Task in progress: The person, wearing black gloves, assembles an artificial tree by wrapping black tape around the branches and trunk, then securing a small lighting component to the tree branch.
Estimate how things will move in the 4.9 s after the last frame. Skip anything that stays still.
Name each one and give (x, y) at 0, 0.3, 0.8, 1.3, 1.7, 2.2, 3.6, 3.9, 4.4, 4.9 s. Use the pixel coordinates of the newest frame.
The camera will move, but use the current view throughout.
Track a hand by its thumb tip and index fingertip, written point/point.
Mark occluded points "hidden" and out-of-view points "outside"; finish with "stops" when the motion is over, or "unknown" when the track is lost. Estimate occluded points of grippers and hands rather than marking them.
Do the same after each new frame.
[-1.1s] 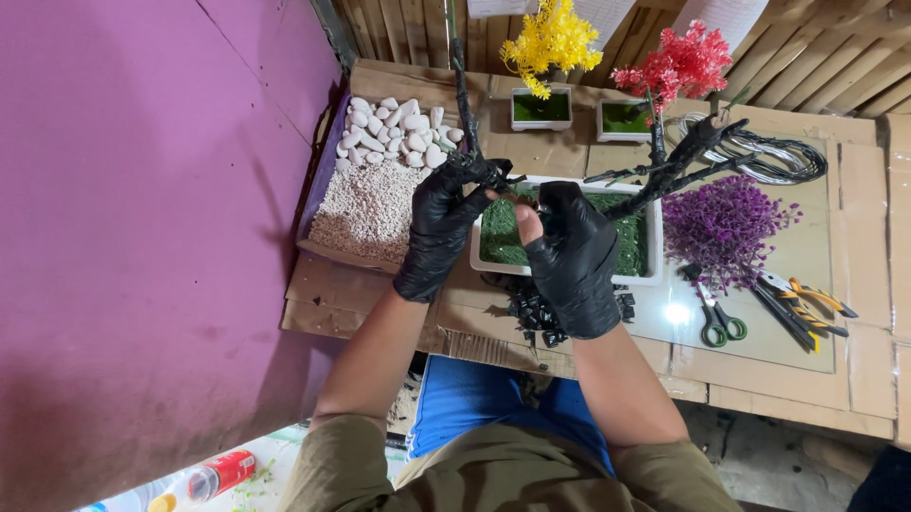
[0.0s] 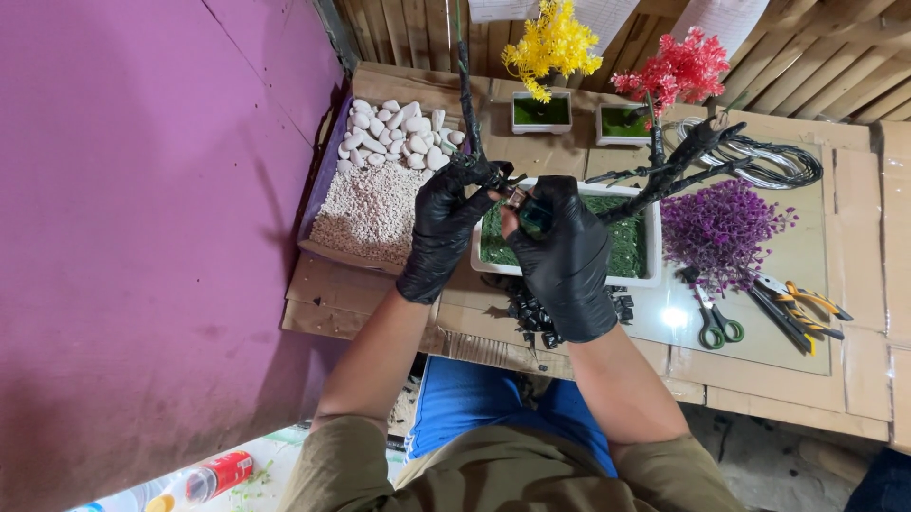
small teal lighter: (528, 210) (552, 228) (578, 278) (606, 318) (568, 326) (470, 245) (465, 236) (509, 249) (486, 293) (544, 184)
left hand: (499, 190)/(492, 176) (501, 187)/(493, 180) (495, 209)/(489, 182) (454, 217)/(453, 186) (460, 194)/(461, 176) (506, 325)/(502, 309) (428, 344)/(427, 326) (505, 303)/(503, 284) (511, 299)/(508, 278) (505, 312)/(505, 295)
right hand: (501, 211)/(535, 197) (526, 224)/(562, 209) (554, 280)/(580, 266) (588, 325)/(605, 308) (547, 320)/(559, 307) (478, 209)/(458, 234) (471, 208)/(469, 216) (468, 235)/(470, 233) (460, 293)/(457, 288) (504, 184)/(520, 148)

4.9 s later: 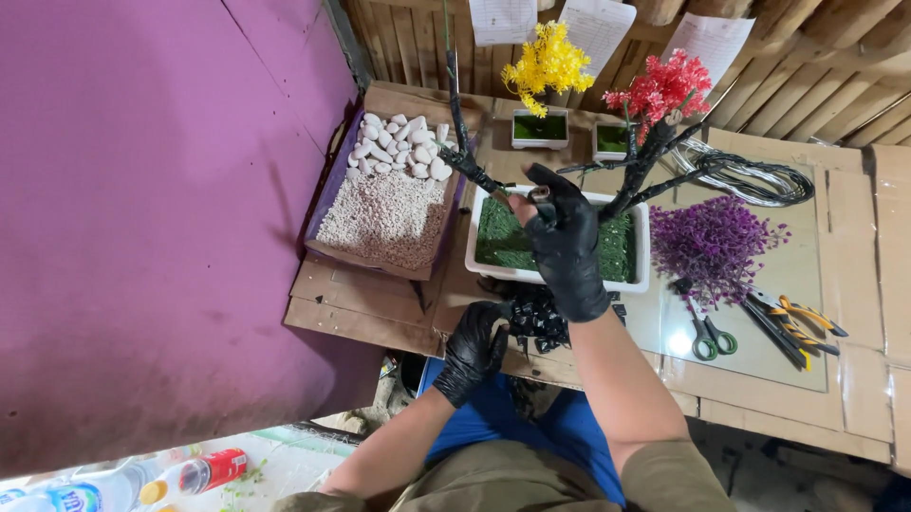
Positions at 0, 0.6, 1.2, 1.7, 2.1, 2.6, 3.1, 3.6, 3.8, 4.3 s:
small teal lighter: (542, 202) (560, 178) (626, 327) (607, 334) (602, 331) (619, 341) (641, 355) (639, 359) (645, 332) (651, 317)
left hand: (506, 326)/(507, 309) (508, 326)/(508, 312) (515, 333)/(517, 316) (511, 335)/(514, 320) (509, 333)/(513, 319) (510, 334)/(514, 321) (509, 335)/(511, 321) (510, 337)/(511, 322) (508, 335)/(511, 322) (477, 241)/(481, 222)
right hand: (505, 201)/(521, 169) (514, 178)/(523, 176) (590, 331)/(594, 324) (576, 326)/(571, 338) (588, 336)/(581, 327) (622, 344)/(602, 330) (649, 377)/(637, 374) (637, 384)/(626, 382) (623, 333)/(631, 324) (641, 315)/(654, 299)

